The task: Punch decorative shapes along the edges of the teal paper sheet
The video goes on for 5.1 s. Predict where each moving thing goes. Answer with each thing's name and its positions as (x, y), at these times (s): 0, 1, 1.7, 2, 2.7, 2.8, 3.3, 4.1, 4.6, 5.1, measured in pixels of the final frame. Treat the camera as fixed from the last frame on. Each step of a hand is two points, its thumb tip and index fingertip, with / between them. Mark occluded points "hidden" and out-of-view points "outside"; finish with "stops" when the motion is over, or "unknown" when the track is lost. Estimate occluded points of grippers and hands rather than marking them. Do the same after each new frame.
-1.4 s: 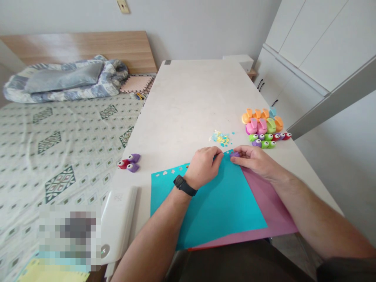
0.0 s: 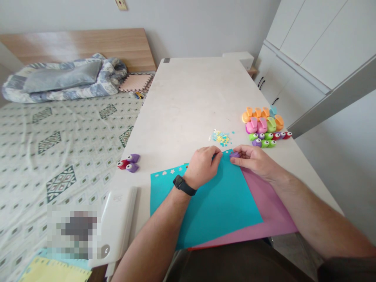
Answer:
teal paper sheet: (209, 200) (209, 200) (209, 200) (207, 200) (208, 200) (207, 200) (210, 201) (205, 201) (204, 201) (202, 190)
small purple craft punch: (234, 157) (234, 156) (233, 156) (235, 152) (237, 144) (237, 143) (238, 143) (242, 139) (251, 133) (292, 124)
left hand: (222, 154)/(223, 158) (240, 167)/(232, 153) (240, 164)/(234, 154) (236, 163)/(230, 150) (228, 159)/(227, 154) (227, 158)/(228, 155) (221, 152)/(221, 154) (211, 143)/(209, 148) (207, 142)/(203, 149) (189, 134)/(187, 140)
right hand: (231, 162)/(231, 157) (230, 163)/(230, 159) (232, 162)/(229, 157) (232, 156)/(230, 152) (241, 140)/(237, 146) (241, 139)/(237, 146) (241, 141)/(236, 145) (247, 138)/(240, 141) (261, 131)/(255, 127) (290, 128)/(291, 120)

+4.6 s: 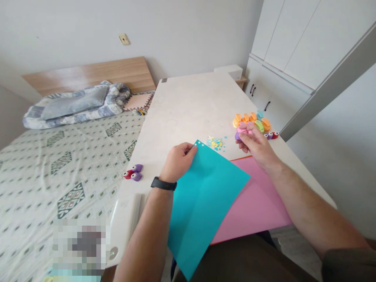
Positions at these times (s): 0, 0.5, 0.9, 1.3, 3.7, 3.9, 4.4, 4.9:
teal paper sheet: (200, 200) (198, 190) (205, 193) (207, 196) hidden (209, 202) stops
small purple craft punch: (239, 136) (275, 125) (274, 142) (269, 142) (266, 143) stops
small purple craft punch: (137, 168) (137, 168) (137, 168) (137, 168) (169, 136) (209, 139) (223, 143) (221, 145)
left hand: (198, 147)/(197, 154) (183, 141)/(183, 148) (187, 147)/(187, 152) (189, 149)/(189, 155) unknown
right hand: (242, 134)/(239, 130) (270, 128)/(271, 121) (267, 144)/(269, 142) (266, 146)/(271, 141) (171, 139)/(173, 133) (208, 139)/(210, 133) (220, 149)/(220, 139) (220, 150)/(218, 140)

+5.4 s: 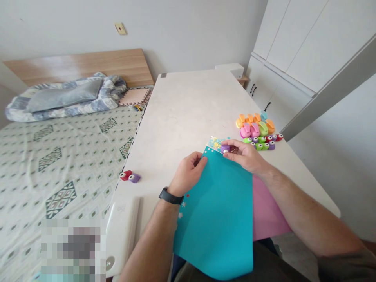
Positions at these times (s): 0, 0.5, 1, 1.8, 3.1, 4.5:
small purple craft punch: (226, 150) (223, 154) (223, 155) (222, 154) (222, 155) (221, 157)
left hand: (208, 158)/(208, 163) (211, 159)/(210, 164) (212, 160)/(211, 164) (213, 160)/(212, 164) (215, 160)/(214, 164) (225, 162)/(220, 157)
right hand: (224, 155)/(221, 144) (224, 158)/(219, 148) (222, 160)/(215, 150) (221, 159)/(215, 150) (220, 161)/(216, 153) (223, 162)/(215, 155)

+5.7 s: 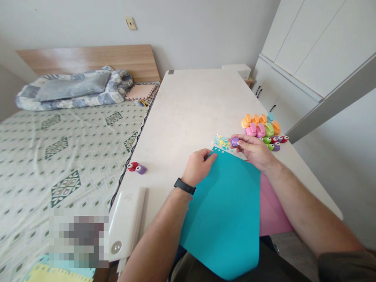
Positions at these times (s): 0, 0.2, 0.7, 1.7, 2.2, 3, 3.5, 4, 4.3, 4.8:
small purple craft punch: (235, 142) (235, 142) (240, 139) (291, 153) (284, 146) stops
small purple craft punch: (140, 169) (140, 169) (140, 169) (140, 169) (140, 169) (140, 169) (152, 156) (168, 136) (233, 138) (232, 148)
left hand: (217, 154)/(214, 161) (217, 154)/(214, 161) (216, 155)/(213, 162) (223, 168)/(219, 175) (222, 165)/(216, 173) unknown
right hand: (237, 142)/(232, 137) (238, 141)/(232, 138) (243, 139)/(238, 135) (288, 154)/(289, 148) (282, 149)/(283, 142) (176, 156)/(171, 146) (139, 172)/(138, 174) (170, 140)/(169, 135) (230, 145)/(227, 132) (229, 157)/(228, 146)

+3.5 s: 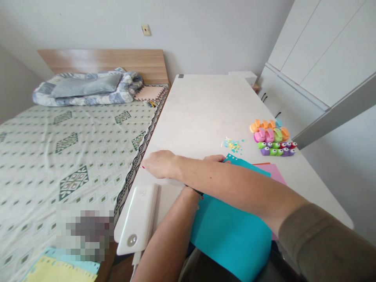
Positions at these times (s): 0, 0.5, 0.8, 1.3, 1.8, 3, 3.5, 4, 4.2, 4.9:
teal paper sheet: (234, 215) (234, 213) (235, 209) (236, 207) stops
small purple craft punch: (168, 153) (188, 135) (247, 140) (243, 150) stops
left hand: (232, 164)/(227, 168) (229, 157)/(226, 162) stops
right hand: (153, 169)/(151, 170) (190, 139)/(189, 134) (245, 147)/(241, 135) (241, 159)/(239, 149) stops

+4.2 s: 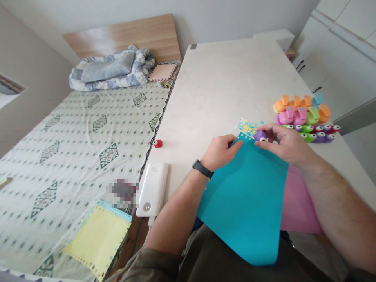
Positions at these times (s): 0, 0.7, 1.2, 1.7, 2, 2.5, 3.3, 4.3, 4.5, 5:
small purple craft punch: (260, 136) (261, 136) (261, 136) (261, 136) (264, 133) (266, 130) (269, 128) (262, 135) (260, 138) (259, 139)
left hand: (243, 142)/(232, 151) (243, 142)/(233, 151) (246, 142)/(236, 151) (250, 143)/(237, 152) (253, 141)/(239, 148) (256, 137)/(240, 144) (252, 136)/(239, 143) (248, 139)/(237, 149) (248, 139)/(238, 148) (248, 139)/(243, 145)
right hand: (255, 144)/(256, 131) (255, 144)/(256, 131) (255, 143)/(256, 131) (255, 143)/(256, 132) (258, 139)/(259, 127) (260, 136)/(261, 125) (262, 134)/(265, 122) (256, 144)/(255, 131) (255, 146)/(254, 134) (254, 147)/(252, 135)

